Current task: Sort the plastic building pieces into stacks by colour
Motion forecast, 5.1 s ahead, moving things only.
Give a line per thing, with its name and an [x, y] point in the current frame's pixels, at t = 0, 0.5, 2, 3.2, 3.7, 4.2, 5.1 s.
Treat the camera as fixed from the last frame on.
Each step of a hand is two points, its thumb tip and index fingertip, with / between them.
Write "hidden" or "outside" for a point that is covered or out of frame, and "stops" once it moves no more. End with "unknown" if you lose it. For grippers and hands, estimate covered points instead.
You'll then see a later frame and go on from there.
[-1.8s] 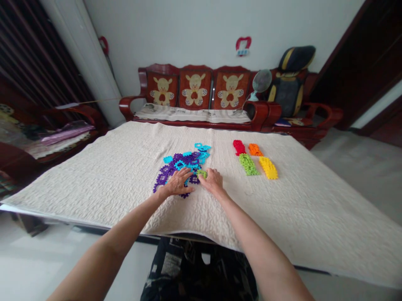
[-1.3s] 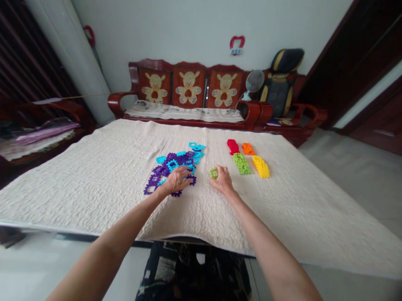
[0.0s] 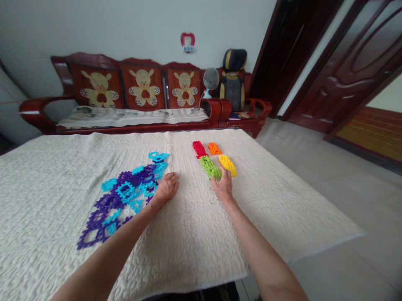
green plastic building piece: [216, 175] [205, 186] [204, 184] [215, 186] [215, 186] [217, 182] [215, 176]
right hand: [214, 177]/[219, 167] [212, 176]/[215, 169] [204, 188]/[204, 181] [213, 182]/[218, 174] [210, 191]/[214, 183] [212, 186]/[217, 177] [211, 179]/[214, 169]

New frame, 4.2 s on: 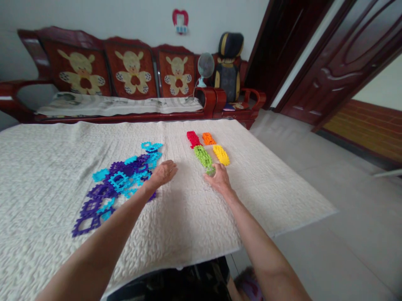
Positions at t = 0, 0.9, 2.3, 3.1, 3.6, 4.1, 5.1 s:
heap of purple and blue pieces: [119, 185] [119, 185] [135, 177] [145, 175] [144, 177] stops
purple square grid piece: hidden hidden [152, 190] [166, 186] stops
right hand: [205, 174]/[210, 166] [205, 168]/[208, 158] [150, 193]/[145, 182] [172, 175]/[172, 170] stops

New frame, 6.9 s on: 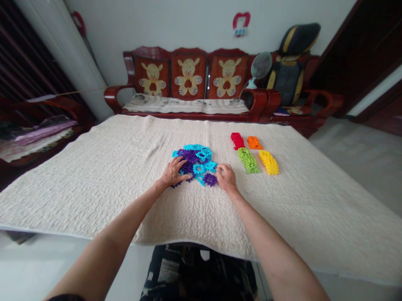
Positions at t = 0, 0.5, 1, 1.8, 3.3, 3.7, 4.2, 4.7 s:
heap of purple and blue pieces: [193, 165] [194, 163] [194, 162] [193, 163] [191, 160] [191, 156] [191, 154] [191, 150]
purple square grid piece: [210, 179] [210, 179] [210, 179] [210, 179] [210, 179] [210, 179] [204, 174] [203, 166]
purple square frame piece: [164, 192] [164, 192] [164, 192] [164, 192] [164, 192] [175, 179] hidden hidden
left hand: [190, 176]/[186, 161] [190, 174]/[190, 165] [191, 171]/[191, 163] [179, 145]/[181, 145] [201, 155]/[200, 145] [197, 167]/[198, 156] [193, 176]/[194, 160] [198, 168]/[198, 155]
right hand: [218, 169]/[216, 169] [214, 167]/[214, 164] [215, 168]/[216, 166] [224, 166]/[221, 159] [210, 157]/[206, 151] [211, 155]/[211, 149] [199, 172]/[196, 164] [201, 155]/[201, 149]

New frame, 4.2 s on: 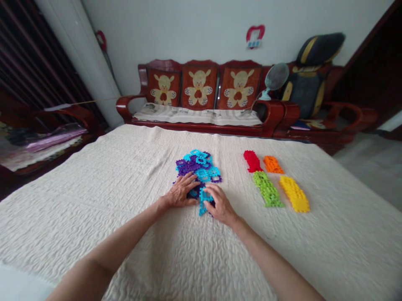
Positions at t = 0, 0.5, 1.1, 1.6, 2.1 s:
light blue square frame piece: hidden [217, 170] [213, 165] [231, 162] [230, 164]
heap of purple and blue pieces: [197, 176] [197, 171] [193, 168] [190, 168] [191, 171]
purple square grid piece: [211, 205] [210, 193] hidden hidden hidden
left hand: [198, 204]/[201, 184] [204, 195]/[205, 178] [212, 193]/[216, 183] [217, 175]/[216, 177] [218, 172]/[220, 169]
right hand: [206, 201]/[203, 191] [209, 180]/[209, 171] [220, 163]/[220, 160] [229, 163]/[232, 160] [228, 166]/[230, 160]

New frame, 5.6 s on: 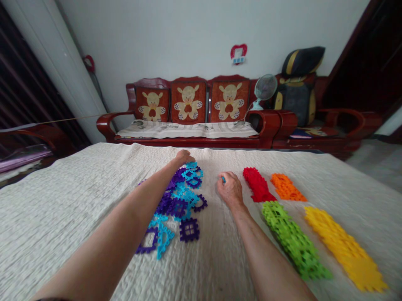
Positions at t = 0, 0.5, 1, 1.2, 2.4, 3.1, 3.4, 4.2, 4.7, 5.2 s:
small light blue piece: [191, 166] [191, 166] [191, 166] [191, 166] [189, 160] [196, 173] [195, 173] hidden hidden hidden
right hand: [222, 179]/[217, 177] [221, 179]/[217, 178] [221, 179]/[217, 178] [221, 179]/[217, 178] [221, 178]/[217, 178] [221, 179]/[217, 178] [221, 178]/[217, 178] [220, 183]/[215, 178] [231, 222]/[224, 217] [229, 219]/[225, 218]

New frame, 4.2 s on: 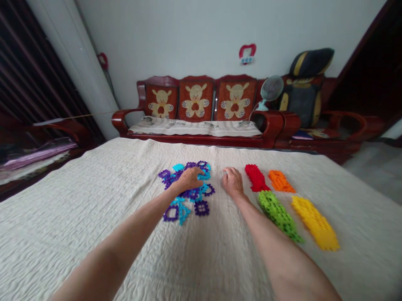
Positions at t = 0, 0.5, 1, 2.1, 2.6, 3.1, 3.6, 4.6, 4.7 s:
light blue building piece: hidden [212, 183] [212, 183] [212, 183] [213, 185] [229, 191] [230, 186] [229, 187] [226, 188]
left hand: [198, 182]/[205, 174] [208, 184]/[208, 176] [203, 215]/[206, 207] [211, 197]/[211, 202] [206, 191]/[210, 194] stops
right hand: [226, 175]/[222, 172] [234, 205]/[229, 202] [232, 203]/[229, 202] [235, 203]/[229, 200] [213, 185]/[212, 180] [232, 193]/[226, 185] [226, 187]/[230, 179] [221, 185]/[231, 179] [220, 188]/[229, 182]

